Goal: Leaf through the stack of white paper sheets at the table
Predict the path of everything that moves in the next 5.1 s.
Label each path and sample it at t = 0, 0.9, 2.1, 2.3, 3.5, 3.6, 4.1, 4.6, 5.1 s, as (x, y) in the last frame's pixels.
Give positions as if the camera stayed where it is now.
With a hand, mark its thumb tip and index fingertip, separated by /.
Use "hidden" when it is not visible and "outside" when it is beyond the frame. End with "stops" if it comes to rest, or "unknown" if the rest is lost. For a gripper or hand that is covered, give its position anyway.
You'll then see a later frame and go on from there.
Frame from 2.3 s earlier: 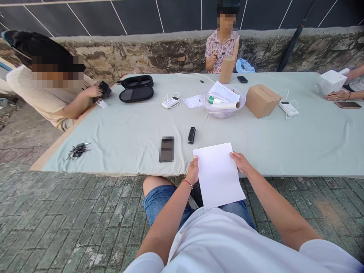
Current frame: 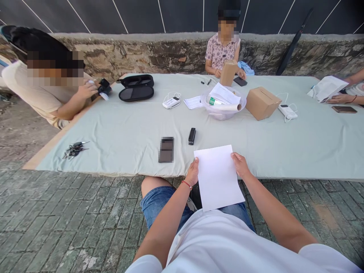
right hand: (232, 154)/(230, 158) (231, 153)/(228, 153) (195, 153)/(197, 156) (194, 152)/(198, 156) (225, 149)/(226, 153) (227, 149)/(228, 153) (229, 150)/(229, 154) stops

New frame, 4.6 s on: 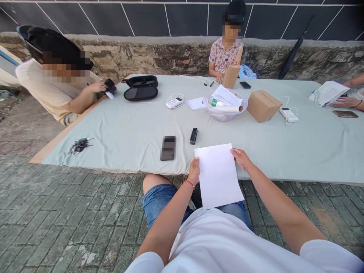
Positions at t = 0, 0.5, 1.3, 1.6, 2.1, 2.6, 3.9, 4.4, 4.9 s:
stack of white paper sheets: (218, 176) (219, 176) (219, 176) (219, 176) (219, 176) (219, 177) (215, 177) (203, 176) (203, 172)
left hand: (198, 156)/(202, 158) (198, 156)/(203, 159) (198, 156)/(203, 158) (199, 156)/(203, 158) (199, 157)/(203, 158) (199, 156)/(204, 158) (200, 161)/(204, 163) (189, 162)/(190, 166) (189, 156)/(191, 159)
right hand: (230, 150)/(228, 155) (231, 149)/(230, 153) (231, 148)/(230, 153) (231, 145)/(232, 137) (226, 144)/(221, 142) (204, 147)/(200, 145) (197, 147)/(199, 149) (196, 145)/(197, 146) (197, 141)/(198, 142)

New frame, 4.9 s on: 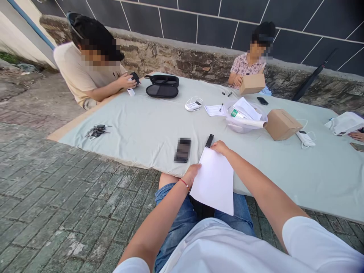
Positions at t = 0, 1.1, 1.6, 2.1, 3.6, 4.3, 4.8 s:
stack of white paper sheets: (214, 180) (212, 184) (216, 188) hidden (238, 188) (232, 193) (243, 189)
left hand: (203, 162)/(203, 165) (202, 165)/(204, 167) (204, 171)/(204, 174) unknown
right hand: (211, 148)/(211, 149) (204, 139)/(205, 134) (218, 134)/(217, 133) (254, 200)/(246, 202) (261, 197)/(257, 192) (247, 201)/(242, 199) (266, 200)/(263, 197)

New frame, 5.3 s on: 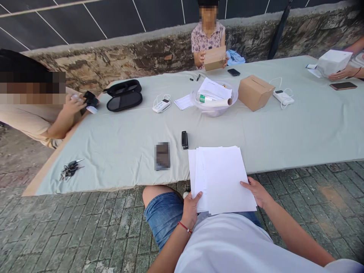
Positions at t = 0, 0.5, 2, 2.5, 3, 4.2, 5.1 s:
stack of white paper sheets: (221, 180) (226, 173) (221, 177) (216, 178) (222, 175) (215, 179) (211, 144)
left hand: (203, 192)/(201, 190) (201, 191)/(202, 190) (201, 192)/(202, 189) (198, 190)/(202, 190) (201, 192)/(203, 189) (201, 192)/(201, 189) (200, 166)/(200, 160)
right hand: (241, 182)/(239, 179) (248, 177)/(246, 175) (242, 175)/(241, 173) (234, 179)/(230, 180) (249, 172)/(250, 175) (233, 177)/(233, 180) (225, 159)/(222, 152)

